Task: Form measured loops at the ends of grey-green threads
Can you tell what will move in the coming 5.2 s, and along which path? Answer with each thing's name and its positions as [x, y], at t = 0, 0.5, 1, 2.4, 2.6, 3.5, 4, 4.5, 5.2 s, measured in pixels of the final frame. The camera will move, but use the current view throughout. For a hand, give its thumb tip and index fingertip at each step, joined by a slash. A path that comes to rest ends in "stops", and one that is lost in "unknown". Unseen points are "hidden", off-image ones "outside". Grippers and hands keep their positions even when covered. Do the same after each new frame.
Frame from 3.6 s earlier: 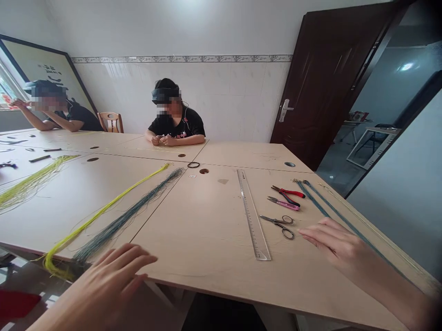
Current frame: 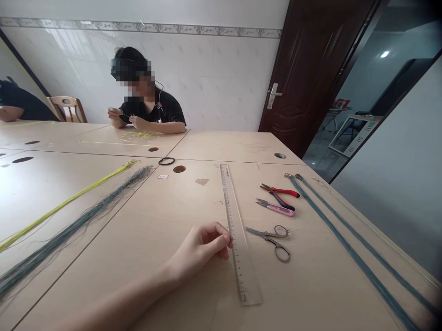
left hand: [231, 235]/[229, 248] [268, 206]/[273, 220] [234, 212]/[235, 241] unknown

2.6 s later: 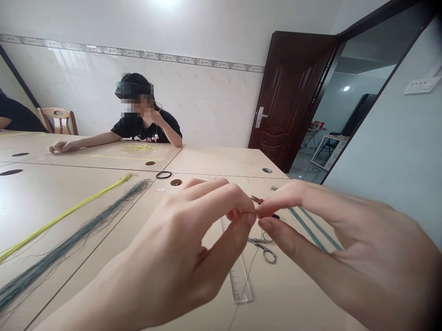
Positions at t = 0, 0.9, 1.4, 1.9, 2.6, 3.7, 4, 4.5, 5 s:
single grey-green thread: [251, 261] [247, 261] [250, 269] [234, 272] [243, 269] [243, 257] [244, 256] [230, 265] [223, 277]
left hand: [240, 217]/[251, 228] [246, 208]/[250, 236] [255, 205]/[257, 238] [241, 210]/[241, 243] [249, 209]/[252, 242] [257, 207]/[267, 222] [255, 204]/[262, 223] [239, 203]/[240, 219] [224, 240]/[223, 249]
right hand: [264, 217]/[257, 213] [262, 221]/[261, 231] [266, 225]/[271, 235] [273, 218]/[267, 230] [265, 224]/[265, 234] [268, 211]/[282, 230] [266, 208]/[277, 226] [244, 204]/[250, 215] [227, 238]/[228, 246]

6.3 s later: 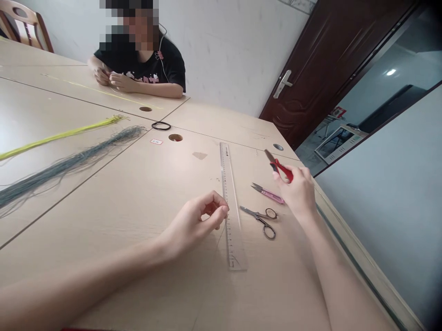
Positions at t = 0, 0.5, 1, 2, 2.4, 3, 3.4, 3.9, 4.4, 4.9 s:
red and black pliers: [280, 168] [246, 200] [246, 203] [244, 205] [247, 203] [245, 205] [245, 207] [246, 203] [237, 206] [245, 200]
single grey-green thread: [219, 245] [210, 250] [208, 255] [209, 255] [208, 254] [208, 254] [208, 254] [186, 278] [193, 267] [200, 241]
left hand: [226, 207]/[223, 217] [219, 195]/[220, 206] [221, 199]/[221, 208] [220, 198]/[220, 209] [220, 196]/[219, 207] [223, 198]/[222, 210] [223, 199]/[222, 210] [212, 215]/[222, 236] [208, 206]/[217, 223] [202, 189]/[204, 195]
right hand: [274, 175]/[281, 169] [246, 204]/[244, 196] [244, 204]/[241, 198] [243, 210]/[238, 203] [248, 209]/[244, 203] [245, 210]/[240, 205] [245, 211]/[240, 208] [245, 210]/[242, 207] [239, 215]/[236, 212] [245, 206]/[242, 204]

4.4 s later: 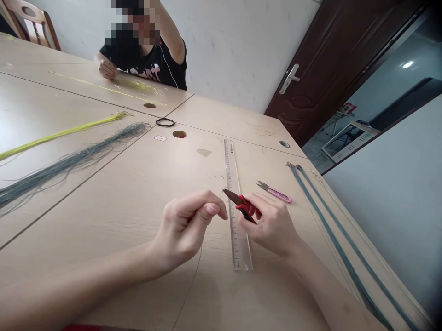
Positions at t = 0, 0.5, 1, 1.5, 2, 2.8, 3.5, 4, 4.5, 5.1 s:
red and black pliers: [242, 204] [251, 199] [256, 190] [286, 177] [282, 176] [278, 180] [282, 185] stops
single grey-green thread: [198, 267] [204, 239] [211, 265] [211, 264] [210, 267] [207, 270] [208, 270] [216, 270] [213, 274] [212, 272]
left hand: [214, 205]/[222, 222] [207, 186]/[210, 193] [227, 197]/[229, 203] [231, 227]/[235, 226] [229, 221]/[233, 223] [216, 247]/[226, 243] [216, 210]/[218, 214] [220, 206]/[222, 212] [238, 217]/[234, 224] [235, 210]/[231, 216]
right hand: [245, 214]/[242, 210] [251, 205]/[248, 202] [256, 198]/[256, 193] [282, 182]/[287, 177] [276, 180]/[279, 173] [278, 175]/[280, 173] [217, 251]/[224, 243] [223, 238]/[227, 242] [238, 212]/[240, 220] [241, 207]/[233, 208]

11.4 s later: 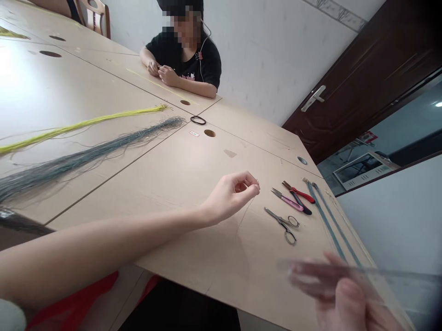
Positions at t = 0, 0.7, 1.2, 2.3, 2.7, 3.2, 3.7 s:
clear plastic ruler: [383, 283] [360, 214] [347, 217] [351, 224] stops
single grey-green thread: [239, 228] [244, 233] [250, 234] [255, 240] stops
left hand: [258, 188]/[258, 195] [268, 195]/[270, 202] [272, 203]/[274, 211] [278, 207]/[278, 217] [278, 208]/[278, 218] [278, 210]/[276, 218] [278, 212]/[277, 220]
right hand: [336, 273]/[330, 251] [318, 208]/[333, 201] [313, 223]/[319, 208] [316, 225]/[323, 215] stops

